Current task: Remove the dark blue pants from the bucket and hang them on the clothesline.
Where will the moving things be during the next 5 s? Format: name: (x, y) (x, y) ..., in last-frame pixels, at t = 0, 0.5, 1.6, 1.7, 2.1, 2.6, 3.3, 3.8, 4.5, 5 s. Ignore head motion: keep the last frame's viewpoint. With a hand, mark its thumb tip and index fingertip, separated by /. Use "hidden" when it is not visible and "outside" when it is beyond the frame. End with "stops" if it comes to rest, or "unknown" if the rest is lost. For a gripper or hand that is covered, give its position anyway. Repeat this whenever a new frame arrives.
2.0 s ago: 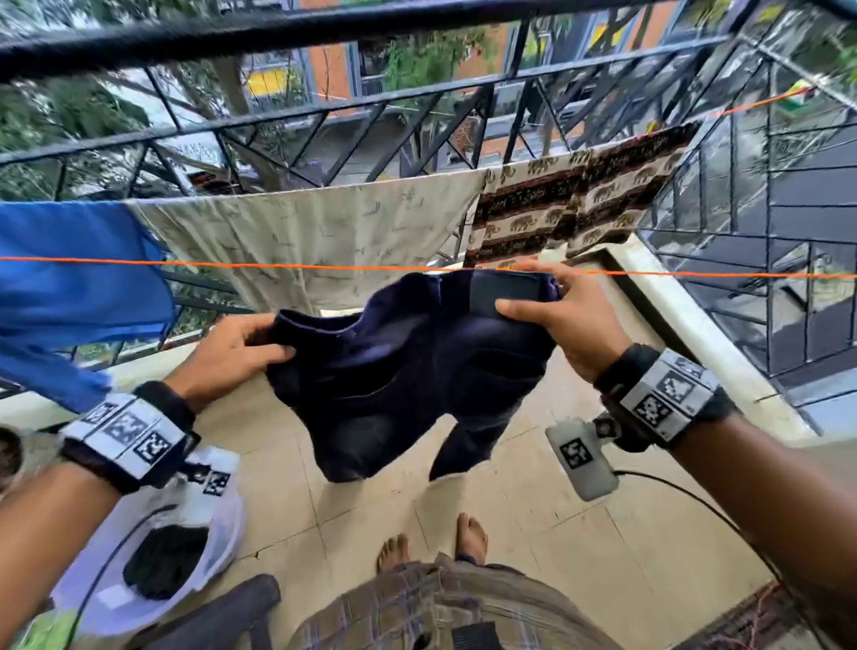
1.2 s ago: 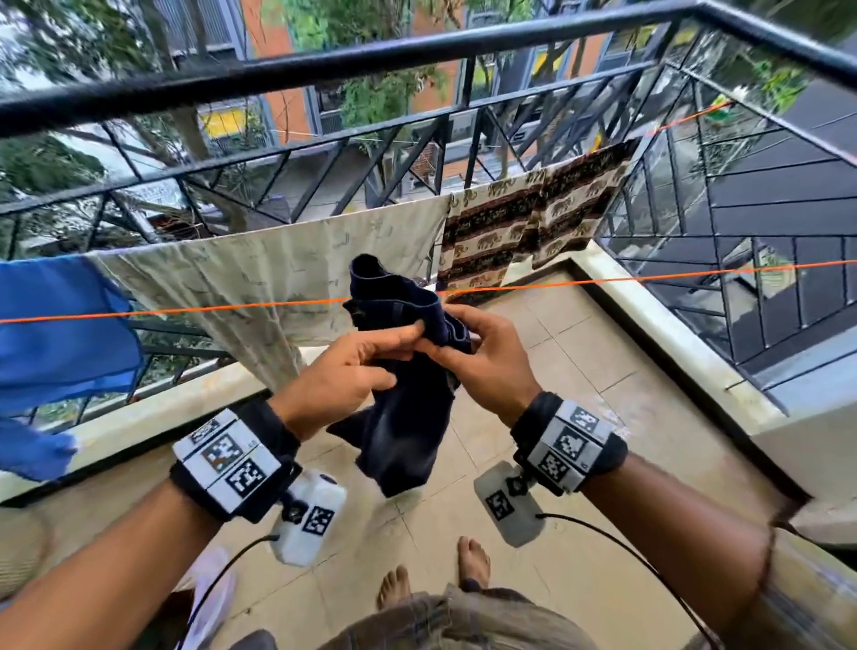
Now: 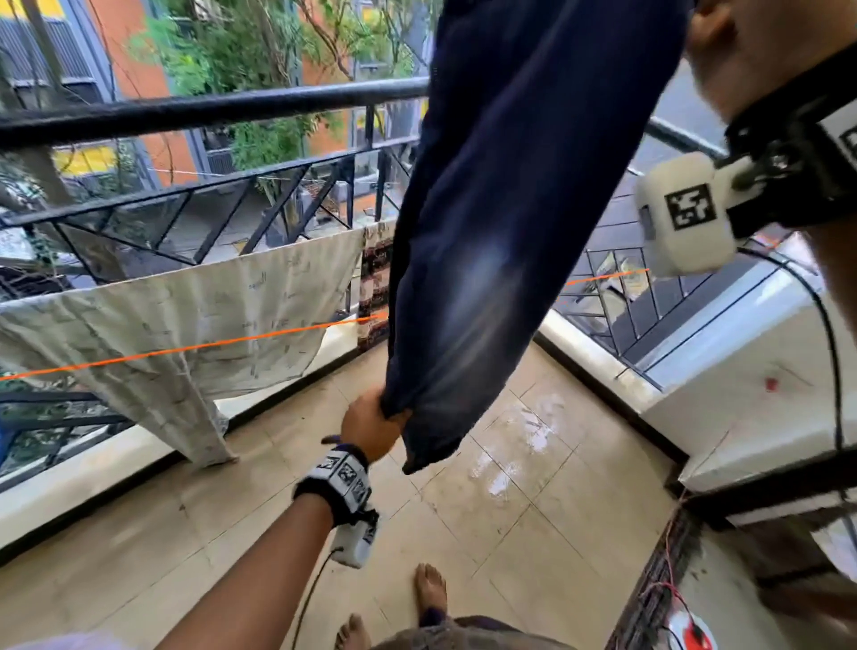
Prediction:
dark blue jeans: (446, 370) (497, 401) (511, 158) (535, 127) (556, 158) (575, 227) (606, 177) (608, 159) (577, 94) (523, 164)

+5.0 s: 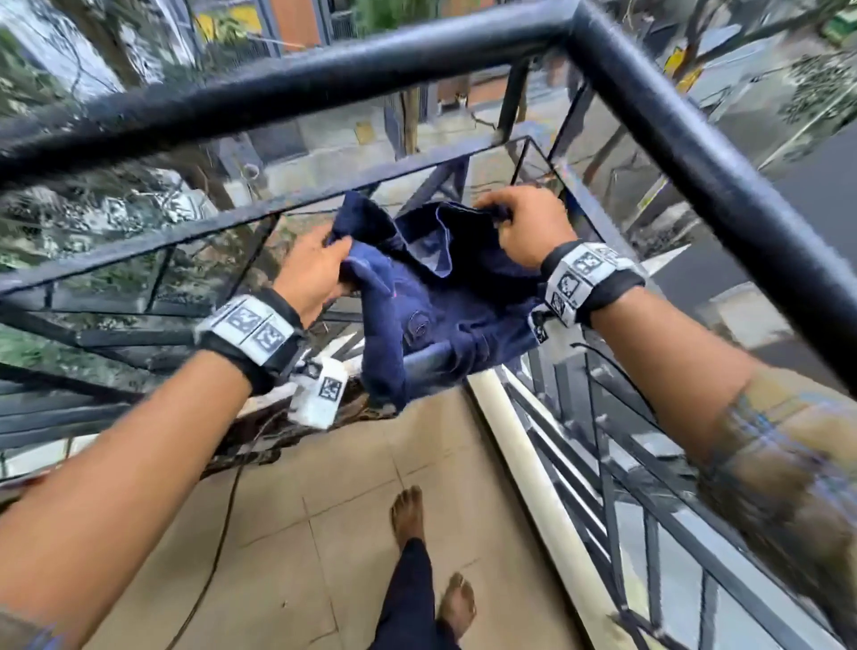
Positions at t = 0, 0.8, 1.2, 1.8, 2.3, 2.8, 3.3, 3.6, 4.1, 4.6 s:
dark blue jeans: (442, 302) (472, 355) (469, 347) (435, 348) (463, 357) (481, 339) (492, 344) (488, 345) (525, 332) (509, 328)
left hand: (349, 245)/(360, 240) (411, 396)/(394, 395) (402, 374)/(399, 392) (314, 304)/(336, 315) (364, 365)/(366, 354) (510, 393)/(482, 361) (526, 373)/(509, 376) (548, 347)/(548, 358) (498, 306)/(503, 305) (487, 323)/(456, 302)
right hand: (504, 222)/(476, 204) (477, 389)/(482, 370) (461, 372)/(469, 383) (495, 242)/(501, 259) (540, 289)/(543, 295) (572, 329)/(587, 317) (615, 324)/(610, 331) (623, 295)/(618, 303) (606, 239)/(603, 223) (586, 261)/(583, 262)

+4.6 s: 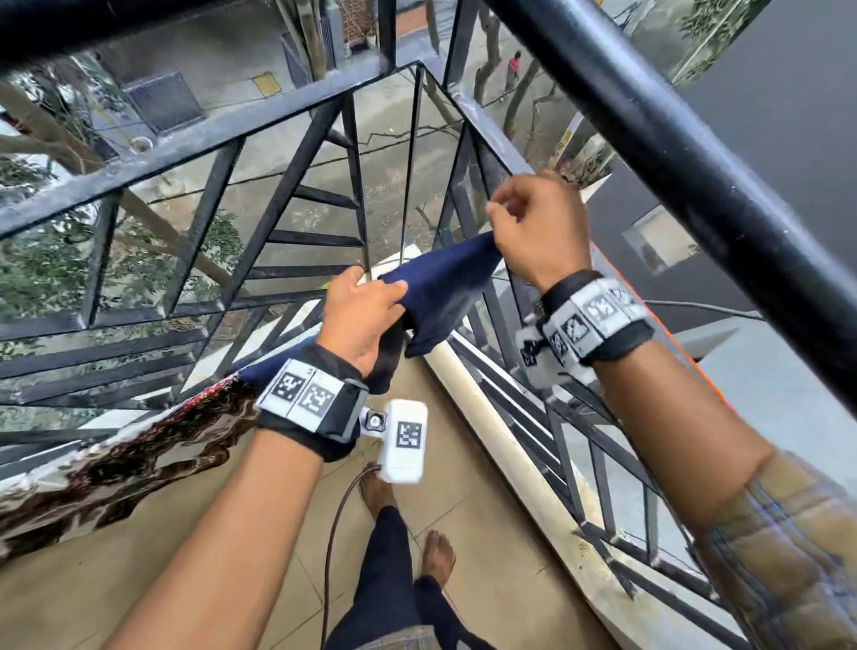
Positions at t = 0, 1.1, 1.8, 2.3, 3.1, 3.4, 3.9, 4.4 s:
dark blue jeans: (428, 288) (411, 299) (431, 308) (432, 298) (419, 304) (424, 306) (426, 305) (413, 322)
left hand: (402, 287)/(367, 268) (376, 337)/(366, 293) (414, 294)/(411, 312) (404, 321)/(396, 305) (435, 320)/(430, 352) (427, 321)/(438, 333) (402, 316)/(419, 323) (415, 346)/(423, 354)
right hand: (496, 201)/(494, 203) (514, 250)/(521, 233) (452, 247)/(474, 252) (513, 259)/(510, 259) (513, 249)/(513, 247) (519, 244)/(510, 259) (508, 242)/(525, 229) (507, 277)/(512, 252)

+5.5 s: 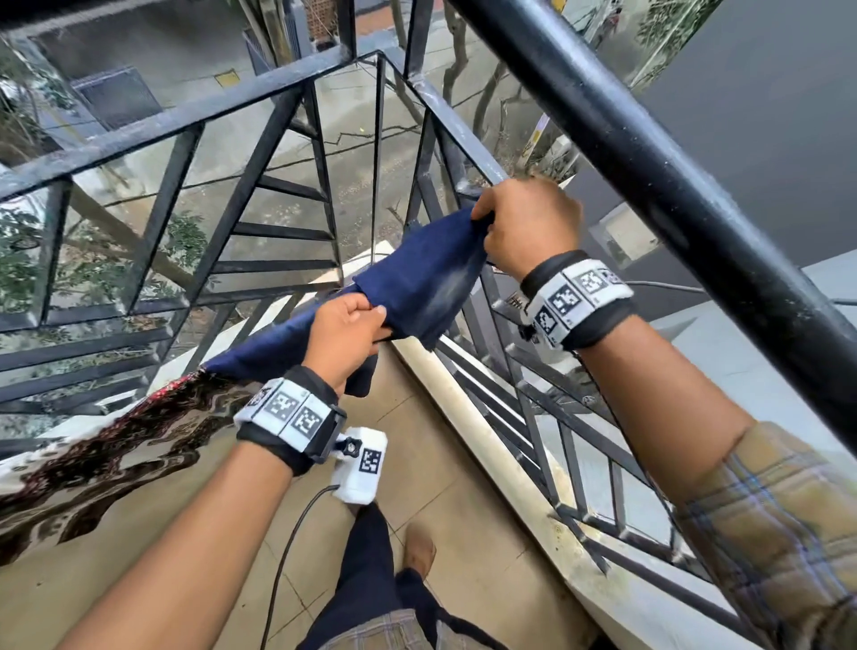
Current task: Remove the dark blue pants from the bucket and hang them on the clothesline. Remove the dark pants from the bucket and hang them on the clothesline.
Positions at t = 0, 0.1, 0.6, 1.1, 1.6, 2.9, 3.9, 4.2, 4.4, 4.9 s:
dark blue jeans: (395, 288) (397, 294) (381, 304) (372, 362) (372, 362) hidden hidden hidden hidden hidden
left hand: (383, 308)/(389, 309) (379, 319)/(385, 319) (338, 349)/(336, 299) (279, 470)/(286, 441) outside outside outside outside outside outside
right hand: (498, 223)/(477, 211) (480, 222)/(479, 217) (463, 244)/(460, 235) (399, 349)/(400, 331) outside outside outside outside outside outside

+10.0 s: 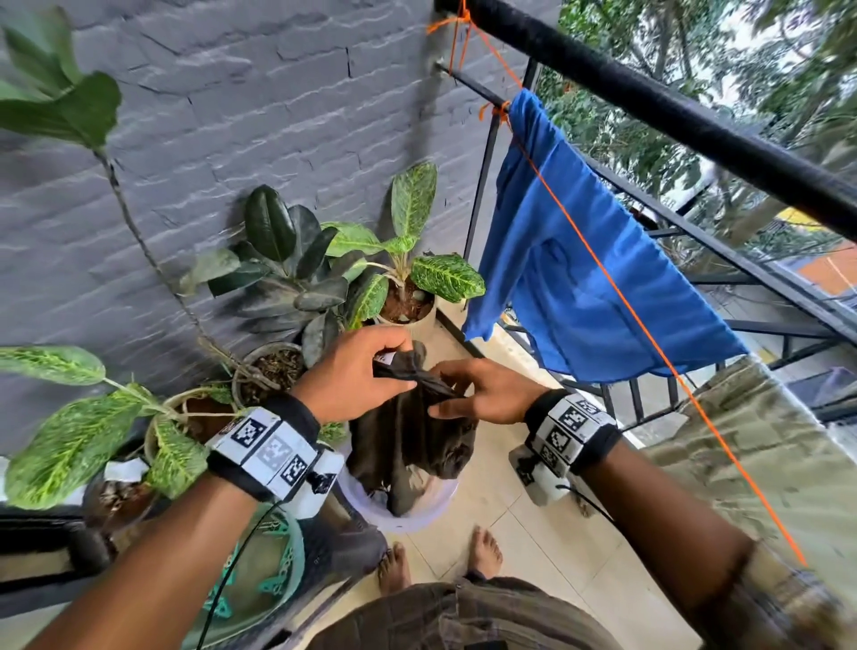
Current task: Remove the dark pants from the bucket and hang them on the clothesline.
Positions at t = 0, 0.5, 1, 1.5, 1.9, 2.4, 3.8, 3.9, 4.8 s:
dark brown pants: (408, 432) (415, 432) (408, 440) (424, 424) (416, 433) (407, 432) (413, 387) (397, 398) (439, 445)
left hand: (413, 383)/(398, 369) (414, 418)/(386, 388) (370, 399)/(381, 386) (379, 392)/(336, 394) (382, 388)/(363, 388) (385, 406)/(360, 378) (382, 370)/(368, 332) (389, 356)/(376, 333) (369, 445)/(357, 432)
right hand: (428, 409)/(425, 392) (421, 369)/(448, 361) (440, 416)/(452, 400) (457, 367)/(487, 348) (449, 373)/(456, 374) (442, 423)/(457, 410) (506, 390)/(496, 358) (457, 417)/(453, 368) (571, 414)/(582, 381)

